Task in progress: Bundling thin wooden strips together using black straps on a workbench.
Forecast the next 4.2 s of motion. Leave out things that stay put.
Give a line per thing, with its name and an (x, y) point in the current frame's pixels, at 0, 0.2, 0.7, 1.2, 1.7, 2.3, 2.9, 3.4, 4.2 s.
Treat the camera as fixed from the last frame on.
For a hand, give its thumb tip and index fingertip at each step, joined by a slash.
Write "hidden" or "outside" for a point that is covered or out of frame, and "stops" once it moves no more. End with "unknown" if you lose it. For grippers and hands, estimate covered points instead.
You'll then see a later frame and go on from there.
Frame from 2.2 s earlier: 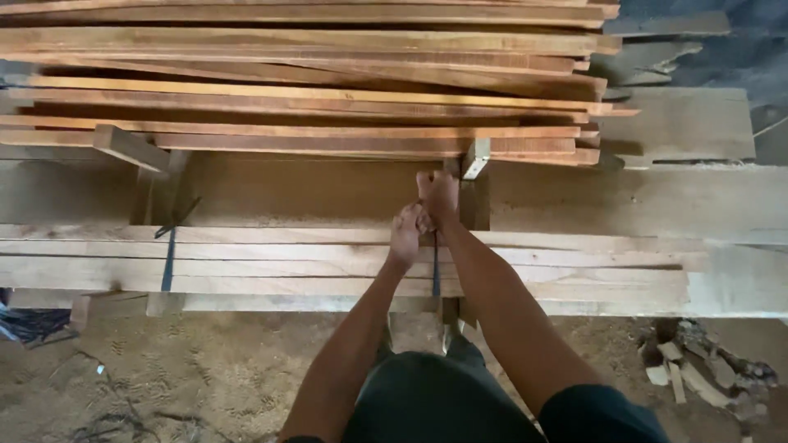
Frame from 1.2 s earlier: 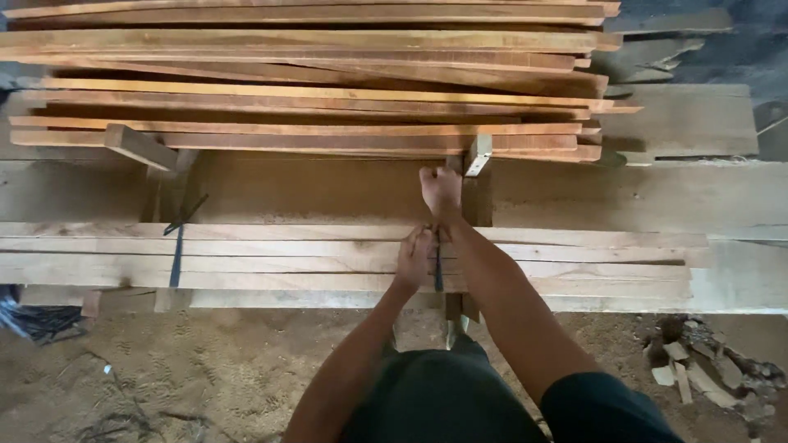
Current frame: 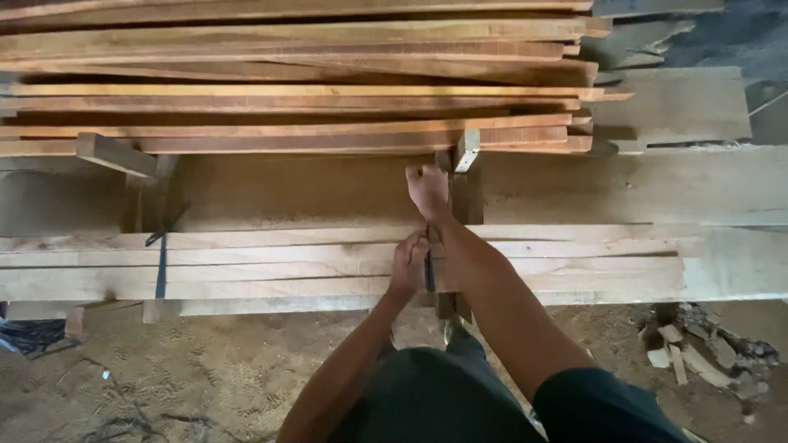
left hand: (426, 235)/(428, 254) (416, 237)/(432, 247) (432, 234)/(447, 238) (410, 227)/(420, 230) (413, 237)/(428, 238) (416, 223)/(428, 220) (421, 216)/(411, 188) (438, 206)/(414, 210) (434, 218)/(431, 216)
right hand: (416, 169)/(423, 187) (410, 172)/(418, 188) (409, 176)/(415, 189) (418, 165)/(426, 184) (397, 178)/(409, 189) (443, 161)/(449, 178) (443, 240)/(434, 235) (438, 251)/(434, 251) (468, 229)/(454, 238)

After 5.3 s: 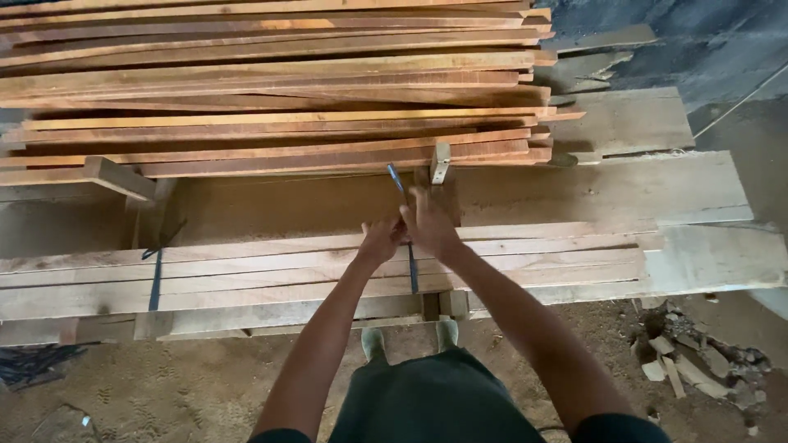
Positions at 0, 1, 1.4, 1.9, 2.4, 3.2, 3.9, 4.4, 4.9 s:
left hand: (407, 229)/(405, 231) (407, 227)/(392, 218) (403, 229)/(384, 230) (402, 229)/(393, 226) (404, 233)/(403, 228) (407, 241)/(404, 229) (418, 243)/(404, 239) (407, 235)/(404, 233) (400, 237)/(400, 238)
right hand: (403, 206)/(411, 189) (406, 238)/(406, 224) (407, 234)/(407, 226) (407, 227)/(406, 228) (409, 223)/(411, 230) (414, 221)/(421, 221) (408, 207)/(413, 203) (405, 188)/(404, 199) (398, 193)/(400, 200)

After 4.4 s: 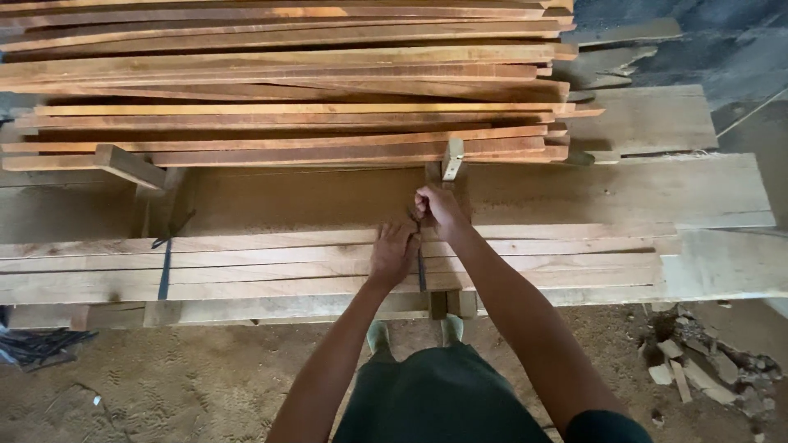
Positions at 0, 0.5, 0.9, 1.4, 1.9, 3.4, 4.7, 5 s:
bundle of pale wooden strips: (292, 265) (292, 265) (292, 265) (304, 267) (305, 264) (319, 251) (317, 260) (320, 258)
black tying strap: (420, 255) (419, 256) (421, 256) (433, 286) (433, 281) hidden (428, 272) (428, 268)
left hand: (419, 236)/(416, 234) (412, 238)/(412, 239) (414, 239)/(413, 236) (355, 235)/(349, 247) (346, 220)/(341, 236) (341, 263)/(334, 231) (249, 274)/(235, 239) (249, 278)/(238, 244)
right hand: (419, 188)/(417, 199) (410, 192)/(412, 199) (419, 184)/(421, 192) (407, 214)/(416, 231) (394, 226)/(406, 247) (392, 260)/(408, 222) (364, 271)/(384, 235) (362, 272)/(382, 235)

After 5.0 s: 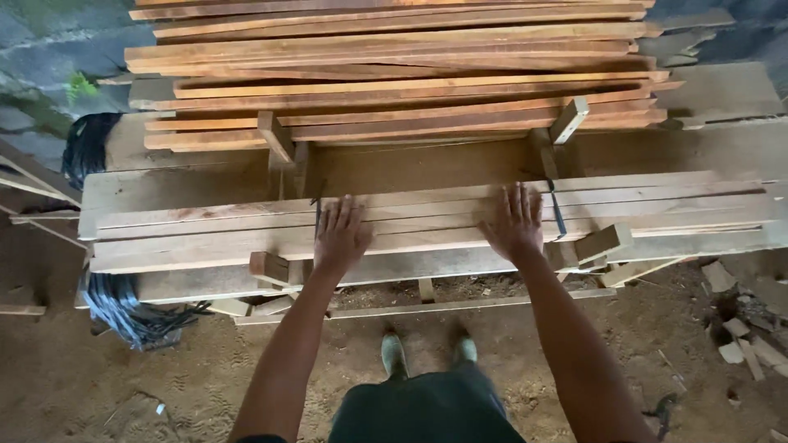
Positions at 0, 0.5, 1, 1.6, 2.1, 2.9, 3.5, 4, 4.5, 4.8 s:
bundle of pale wooden strips: (433, 218) (428, 217) (427, 215) (428, 217) (433, 207) (434, 169) (432, 166) (429, 170) stops
black tying strap: (557, 210) (555, 208) (554, 208) (553, 209) (567, 200) (570, 160) hidden hidden hidden hidden
left hand: (370, 238)/(363, 203) (367, 227)/(362, 200) (353, 239)/(376, 205) (351, 248)/(376, 207) (354, 239)/(379, 193) (366, 195)/(360, 159) (394, 193)/(392, 149) (396, 195)/(388, 155) (470, 191)/(467, 148) (490, 189)/(497, 148)
right hand: (481, 226)/(503, 188) (485, 223)/(493, 189) (495, 244)/(486, 196) (495, 246)/(484, 198) (501, 235)/(484, 183) (498, 197)/(509, 141) (512, 188)/(518, 146) (510, 187)/(516, 149) (509, 193)/(518, 150) (517, 184)/(521, 147)

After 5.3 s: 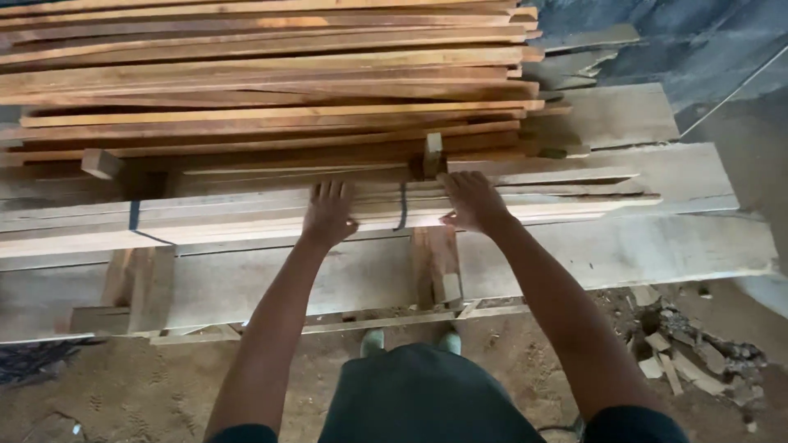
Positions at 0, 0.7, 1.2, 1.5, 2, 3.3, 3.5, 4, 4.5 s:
bundle of pale wooden strips: (271, 214) (278, 209) (282, 208) (278, 205) (280, 207) (279, 210) (274, 212) (276, 210) (288, 207)
black tying strap: (404, 206) (401, 191) (400, 187) (397, 187) (397, 187) (402, 189) (401, 186) (412, 205) (418, 196)
left hand: (349, 224)/(347, 191) (449, 216)/(444, 179) (454, 215)/(441, 178) (467, 210)/(437, 176) (469, 214)/(437, 180) (468, 212)/(441, 181) (459, 219)/(441, 177) (313, 232)/(288, 184) (319, 224)/(296, 181)
right hand: (446, 222)/(443, 178) (530, 210)/(552, 170) (529, 209)/(555, 174) (545, 216)/(548, 177) (566, 210)/(578, 181) (482, 218)/(506, 181) (487, 216)/(508, 179) (442, 227)/(447, 179) (341, 227)/(352, 187)

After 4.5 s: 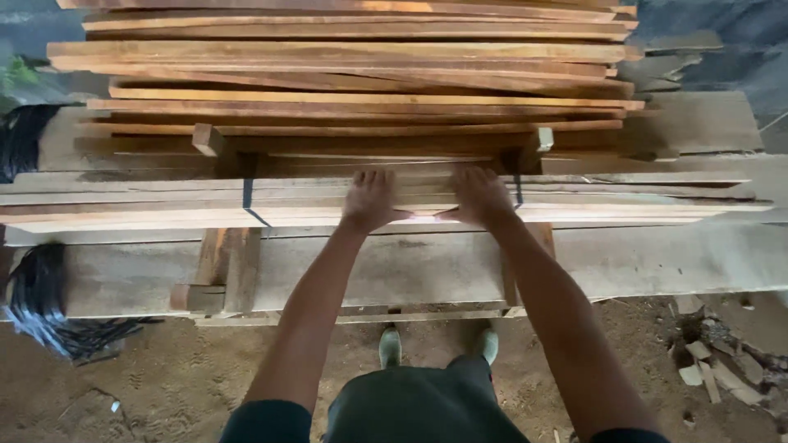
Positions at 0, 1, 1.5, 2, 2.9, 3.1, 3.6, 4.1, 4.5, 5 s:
bundle of pale wooden strips: (382, 201) (384, 199) (380, 199) (384, 204) (374, 205) (371, 204) (365, 211) (369, 221) (345, 216) (300, 206)
black tying strap: (518, 193) (515, 193) (510, 192) (498, 201) (472, 198) (471, 197) (460, 204) (448, 218) (409, 213) hidden
left hand: (407, 218)/(390, 175) (403, 215)/(392, 173) (352, 215)/(349, 176) (229, 227)/(203, 185) (232, 227)/(199, 190) (229, 228)/(197, 190) (232, 232)/(202, 196) (214, 233)/(201, 192) (171, 231)/(156, 192) (105, 234)/(61, 192)
right hand: (437, 222)/(451, 182) (438, 222)/(450, 178) (429, 215)/(450, 179) (330, 224)/(341, 184) (320, 223)/(333, 185) (322, 222)/(333, 185) (311, 228)/(327, 192) (275, 235)/(301, 195) (244, 230)/(284, 190) (183, 226)/(216, 188)

